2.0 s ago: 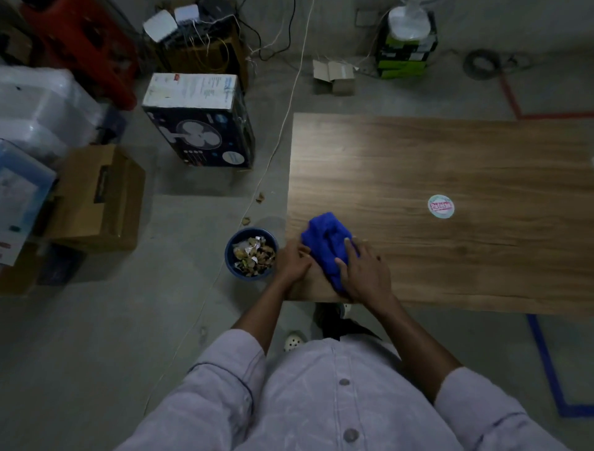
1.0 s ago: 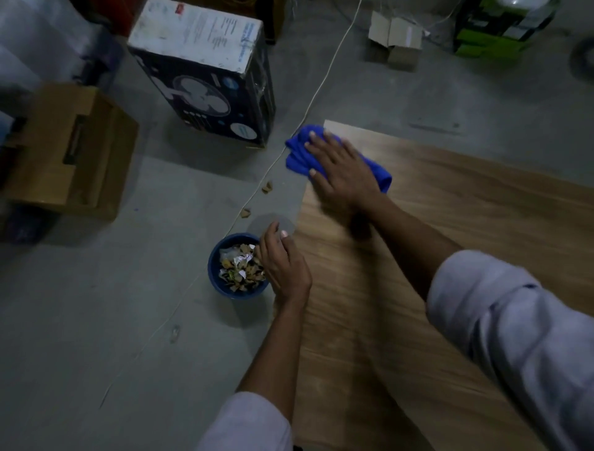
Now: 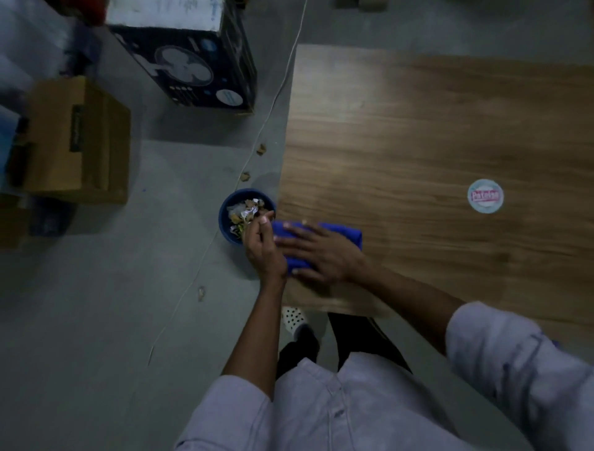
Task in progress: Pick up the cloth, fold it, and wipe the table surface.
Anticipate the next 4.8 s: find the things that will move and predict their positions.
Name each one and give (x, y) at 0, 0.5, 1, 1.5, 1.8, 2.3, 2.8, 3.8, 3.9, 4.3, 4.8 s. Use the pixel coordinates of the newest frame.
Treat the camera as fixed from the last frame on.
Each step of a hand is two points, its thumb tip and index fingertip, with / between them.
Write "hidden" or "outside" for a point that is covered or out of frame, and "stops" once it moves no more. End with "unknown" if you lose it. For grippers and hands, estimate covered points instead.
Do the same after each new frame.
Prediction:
blue cloth: (314, 246) (302, 250) (460, 261) (350, 215) (449, 154) (468, 123) (469, 87) outside outside (574, 197) outside
left hand: (260, 218)/(272, 213) (239, 268)/(247, 257) (345, 265)/(335, 234) (342, 239)/(318, 220) (404, 193)/(377, 174) (425, 159)/(403, 144) (435, 141)/(415, 123) (556, 150)/(551, 127) (554, 156)/(545, 135) (517, 201)/(515, 175) (512, 229)/(511, 201)
right hand: (295, 266)/(279, 243) (275, 263)/(280, 231) (438, 253)/(463, 233) (329, 229)/(330, 200) (424, 161)/(435, 134) (447, 118)/(464, 95) (449, 91)/(453, 68) outside outside (545, 200)/(560, 175) outside

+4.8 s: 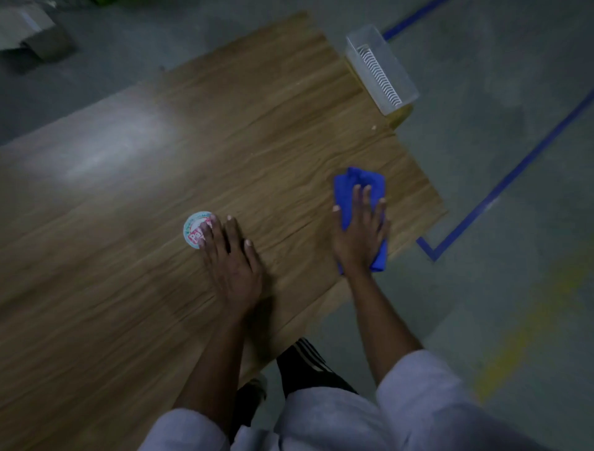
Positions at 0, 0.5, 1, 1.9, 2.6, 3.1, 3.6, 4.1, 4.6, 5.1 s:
blue cloth: (360, 219) (353, 248) (106, 436) outside outside outside outside outside (63, 143) (25, 155)
left hand: (245, 242)/(226, 220) (252, 293)/(248, 264) outside outside outside outside outside outside outside outside
right hand: (338, 208)/(361, 189) (329, 247)/(341, 220) outside/(65, 434) outside outside outside outside outside (24, 135)/(34, 119) outside

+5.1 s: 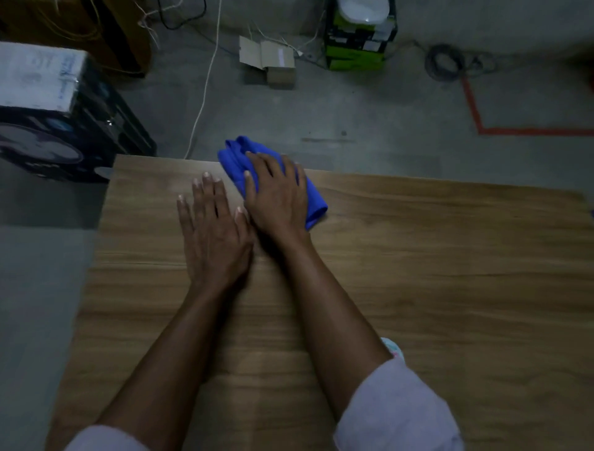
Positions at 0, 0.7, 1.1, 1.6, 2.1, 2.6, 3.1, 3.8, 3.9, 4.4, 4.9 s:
blue cloth: (272, 183) (509, 199) (429, 191) (582, 203) (541, 201) outside outside outside outside outside outside
left hand: (237, 210)/(213, 181) (426, 208)/(405, 179) (417, 213)/(400, 179) (520, 211)/(500, 184) (510, 219)/(497, 188) (584, 332)/(583, 297) outside outside/(555, 421) outside/(524, 450) outside outside
right hand: (251, 176)/(255, 159) (505, 183)/(513, 176) (420, 181)/(418, 160) (582, 189)/(583, 181) (534, 191)/(543, 176) outside outside outside outside outside outside

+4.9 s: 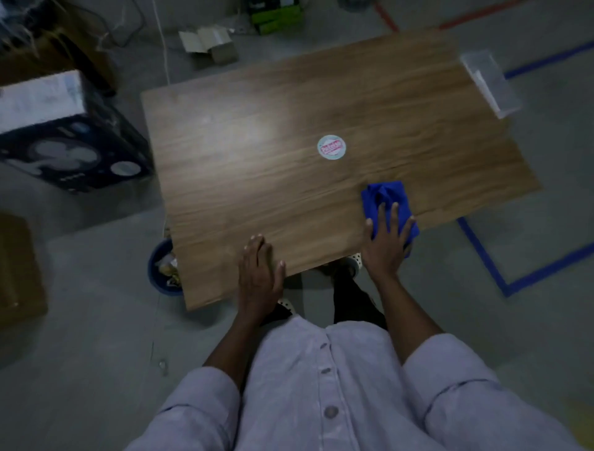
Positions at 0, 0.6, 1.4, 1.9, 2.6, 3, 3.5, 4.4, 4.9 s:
blue cloth: (390, 216) (233, 285) (183, 219) (201, 271) (174, 202) (202, 268) (149, 238) (184, 207) (169, 170)
left hand: (279, 263)/(268, 248) (203, 311)/(187, 297) (192, 313)/(176, 305) (175, 284)/(171, 285) (167, 283)/(167, 279) (152, 277)/(159, 282) (146, 277)/(141, 284) (146, 197)/(131, 212) (138, 162)/(133, 179)
right hand: (369, 222)/(383, 208) (238, 320)/(212, 293) (173, 229)/(164, 222) (209, 299)/(185, 288) (157, 220)/(161, 218) (197, 309)/(178, 299) (162, 254)/(134, 249) (198, 218)/(171, 211) (173, 198)/(153, 181)

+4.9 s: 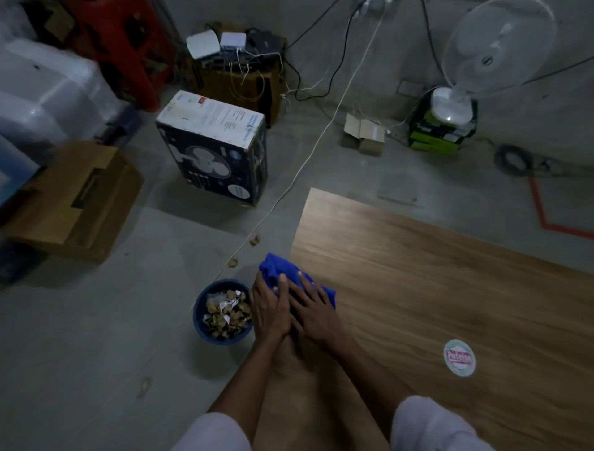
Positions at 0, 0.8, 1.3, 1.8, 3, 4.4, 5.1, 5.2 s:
blue cloth: (297, 284) (309, 201) (401, 206) (410, 225) (519, 261) outside outside outside
left hand: (282, 272)/(262, 269) (299, 208)/(292, 207) (343, 214)/(338, 204) (392, 237)/(380, 226) (552, 269)/(514, 250) outside outside outside
right hand: (285, 313)/(278, 285) (301, 209)/(302, 193) (402, 213)/(411, 203) (398, 226)/(412, 212) (513, 268)/(506, 249) outside outside outside

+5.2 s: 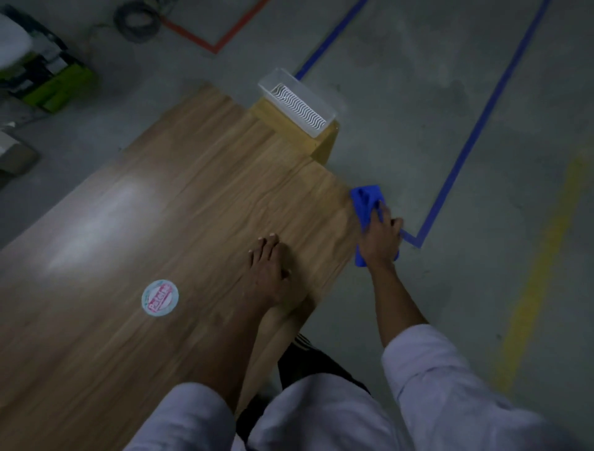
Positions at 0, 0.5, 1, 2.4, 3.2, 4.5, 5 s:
blue cloth: (373, 223) (332, 272) (282, 348) outside outside (79, 430) (70, 358)
left hand: (286, 269)/(278, 238) (273, 355)/(258, 321) outside/(205, 439) outside outside (25, 450)/(36, 428) outside
right hand: (368, 230)/(375, 212) (337, 290)/(332, 269) (297, 353)/(283, 334) outside outside (106, 427)/(47, 404) (75, 378)/(51, 340)

